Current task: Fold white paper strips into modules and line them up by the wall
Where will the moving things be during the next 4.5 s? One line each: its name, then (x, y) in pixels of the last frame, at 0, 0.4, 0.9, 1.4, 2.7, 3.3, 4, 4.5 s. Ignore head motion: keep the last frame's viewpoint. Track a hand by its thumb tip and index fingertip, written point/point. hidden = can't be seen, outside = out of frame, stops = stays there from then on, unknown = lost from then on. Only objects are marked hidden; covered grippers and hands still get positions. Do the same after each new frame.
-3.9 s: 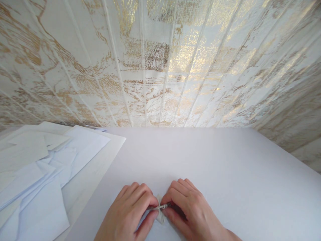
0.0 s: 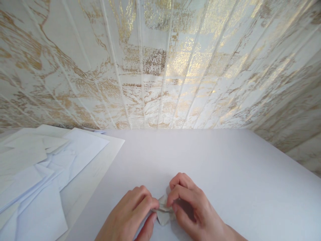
folded white paper module: (162, 210) (161, 202) (159, 198) (158, 207) (158, 190) (158, 194) (157, 191) (158, 191)
right hand: (178, 204)/(170, 209) (174, 201)/(168, 203) (166, 204)/(166, 204) (165, 206)/(166, 201) (170, 188)/(171, 188) (170, 193)/(164, 203) (175, 185)/(168, 187) (172, 187)/(166, 196)

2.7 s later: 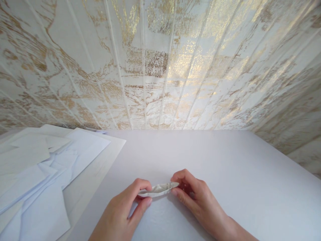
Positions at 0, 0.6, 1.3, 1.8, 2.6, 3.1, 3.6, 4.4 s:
folded white paper module: (159, 190) (159, 194) (158, 191) (159, 191) (157, 187) (158, 190) (159, 194) (157, 199)
left hand: (149, 198)/(151, 195) (149, 203)/(154, 206) (146, 200)/(152, 195) (149, 199)/(151, 204) (145, 191)/(150, 193) (150, 198)/(156, 194) (149, 195)/(152, 192) (153, 206)/(151, 206)
right hand: (171, 189)/(172, 188) (171, 193)/(164, 203) (176, 186)/(169, 187) (172, 187)/(167, 197) (174, 186)/(165, 192) (175, 191)/(163, 196) (176, 184)/(169, 191) (174, 196)/(166, 204)

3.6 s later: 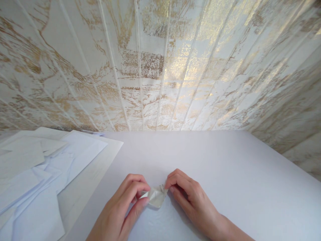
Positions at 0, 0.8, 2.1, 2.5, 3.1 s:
folded white paper module: (156, 196) (155, 201) (156, 198) (158, 204) (160, 197)
left hand: (146, 198)/(149, 194) (150, 208)/(148, 209) (142, 209)/(149, 204) unknown
right hand: (173, 186)/(167, 193) (171, 198)/(163, 207) (179, 193)/(162, 197) (187, 207)/(168, 202) (177, 195)/(165, 199)

